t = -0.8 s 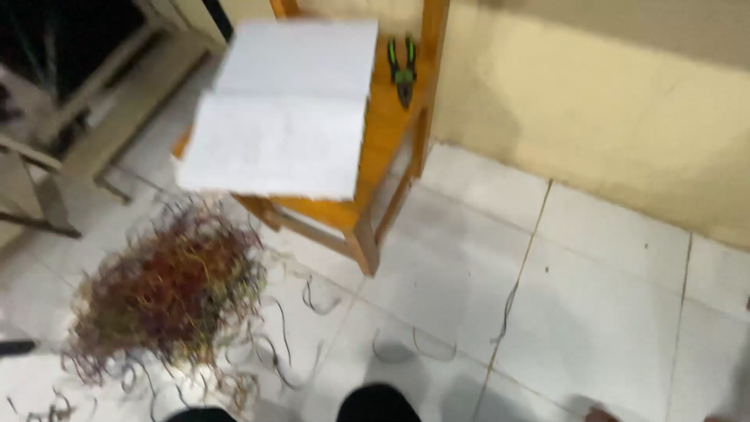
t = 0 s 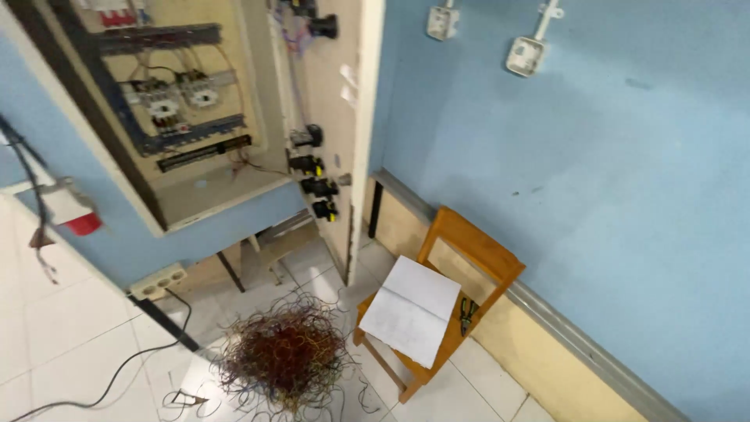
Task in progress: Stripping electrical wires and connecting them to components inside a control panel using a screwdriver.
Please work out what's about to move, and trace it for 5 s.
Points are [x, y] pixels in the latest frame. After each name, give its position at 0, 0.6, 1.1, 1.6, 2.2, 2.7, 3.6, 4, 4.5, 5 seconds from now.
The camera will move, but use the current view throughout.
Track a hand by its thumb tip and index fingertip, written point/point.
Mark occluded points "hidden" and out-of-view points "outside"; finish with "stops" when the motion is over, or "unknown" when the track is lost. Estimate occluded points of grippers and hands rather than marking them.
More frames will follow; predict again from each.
red-handled screwdriver: hidden hidden [217, 308] [233, 234] [237, 213] [227, 202] [249, 166] [238, 186] [234, 190] [237, 183]
long red wire: hidden [269, 90] [269, 90] [269, 90] [269, 90] [269, 90] [282, 101] [277, 84] [263, 82] [265, 81]
short red wire: hidden hidden hidden [276, 231] [259, 218] [256, 226] [288, 249] [292, 208] [274, 193] [275, 188]

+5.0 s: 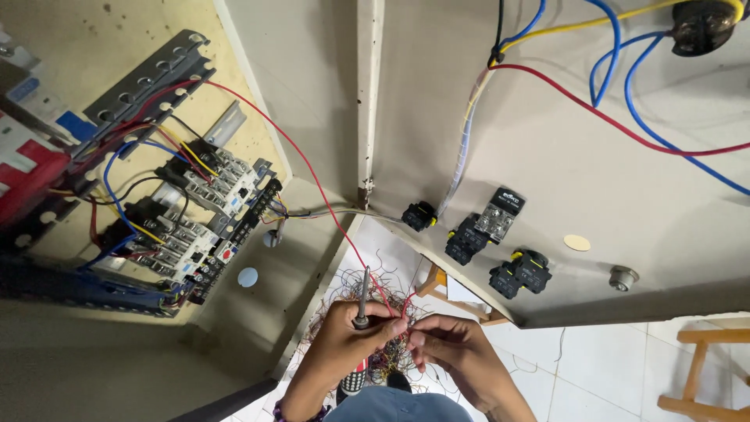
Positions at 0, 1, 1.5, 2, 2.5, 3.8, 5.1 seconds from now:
red-handled screwdriver: [359, 338] [370, 333] [374, 339] [380, 378] [502, 366] [512, 322] [533, 333]
long red wire: [305, 161] [306, 161] [304, 159] [300, 159] [330, 155] [368, 145] [382, 157]
short red wire: [405, 307] [417, 304] [418, 303] [402, 280] [440, 286] [458, 287] [489, 275]
left hand: [405, 324]/[403, 322] [413, 322]/[409, 320] [416, 327]/[413, 330] [403, 311]/[408, 314] [444, 314]/[441, 318] [468, 311]/[459, 318] [491, 313]/[486, 306]
right hand: [413, 342]/[410, 338] [415, 341]/[412, 349] [416, 336]/[411, 342] [375, 410]/[376, 380] [452, 351]/[445, 339] [461, 327]/[468, 333] [484, 316]/[493, 328]

